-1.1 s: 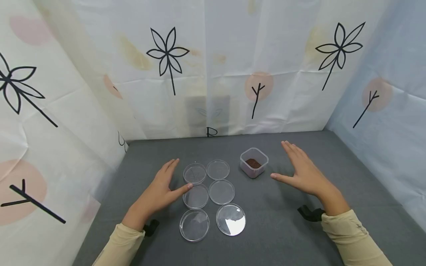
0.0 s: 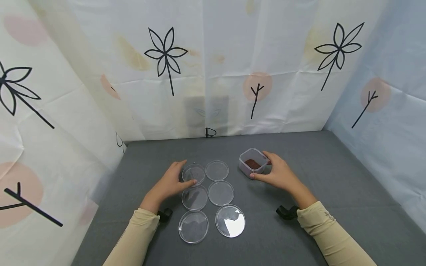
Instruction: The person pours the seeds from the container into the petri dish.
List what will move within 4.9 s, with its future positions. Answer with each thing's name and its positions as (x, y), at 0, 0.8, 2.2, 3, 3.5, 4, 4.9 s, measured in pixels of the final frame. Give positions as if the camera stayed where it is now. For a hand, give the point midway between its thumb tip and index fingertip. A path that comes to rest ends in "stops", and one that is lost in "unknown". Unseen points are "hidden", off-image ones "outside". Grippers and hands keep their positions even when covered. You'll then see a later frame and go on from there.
clear square plastic seed container: (253, 163) (254, 163) (246, 160) (224, 159) (215, 161) (209, 161) (205, 162)
right hand: (257, 164) (256, 162) (249, 160) (227, 160) (217, 160) (209, 162) (203, 164)

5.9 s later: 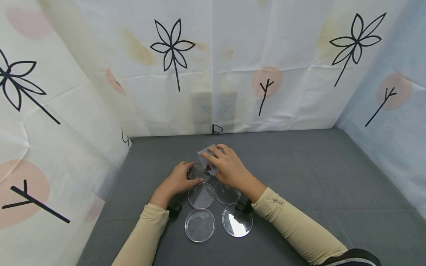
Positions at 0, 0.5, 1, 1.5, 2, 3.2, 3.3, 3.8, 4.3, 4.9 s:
clear square plastic seed container: (210, 160) (209, 160) (209, 160) (210, 160) (218, 158) (261, 155) (264, 155) (273, 158) stops
right hand: (208, 162) (208, 162) (208, 161) (208, 161) (220, 158) (267, 156) (270, 156) (279, 158) (280, 159) (276, 153)

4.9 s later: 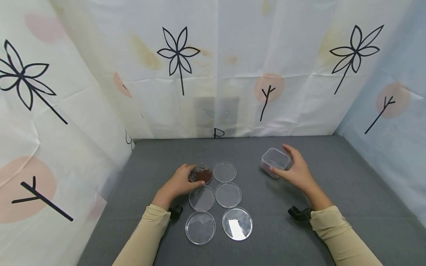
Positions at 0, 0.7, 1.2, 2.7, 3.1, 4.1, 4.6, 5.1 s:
clear round petri dish lid: (225, 172) (225, 172) (225, 172) (225, 172) (227, 168) (219, 170) (211, 172) (207, 173)
right hand: (277, 157) (240, 168) (235, 170) (230, 173) (231, 167) (215, 172) (209, 174) (204, 175)

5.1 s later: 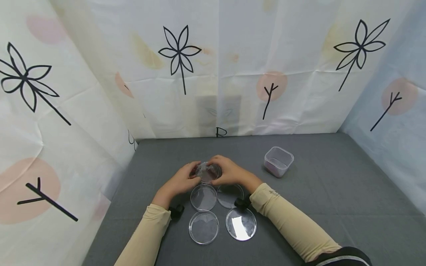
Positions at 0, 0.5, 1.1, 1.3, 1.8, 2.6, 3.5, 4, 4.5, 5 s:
clear square plastic seed container: (279, 162) (279, 162) (279, 162) (279, 162) (279, 162) (279, 162) (279, 162) (279, 162) (273, 161) (244, 166)
left hand: (199, 170) (199, 170) (200, 170) (200, 169) (202, 171) (204, 189) (203, 196) stops
right hand: (207, 175) (205, 175) (215, 172) (224, 171) (253, 165) (283, 159) (285, 161) (285, 161) (277, 162) (248, 168)

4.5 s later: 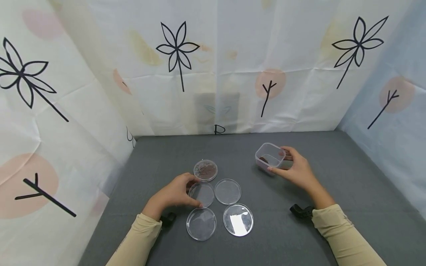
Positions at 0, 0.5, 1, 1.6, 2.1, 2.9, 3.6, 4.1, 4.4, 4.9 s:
clear square plastic seed container: (270, 158) (242, 163) (223, 172) (214, 179) (211, 179) (210, 180) stops
right hand: (275, 159) (245, 165) (225, 173) (216, 179) (212, 182) (208, 186) stops

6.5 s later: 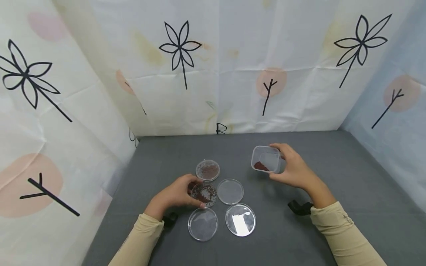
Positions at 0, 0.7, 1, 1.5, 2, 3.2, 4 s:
clear square plastic seed container: (266, 160) (276, 164) (273, 165) stops
right hand: (270, 160) (281, 162) (278, 164) (276, 166) (273, 164) (244, 179) (235, 189)

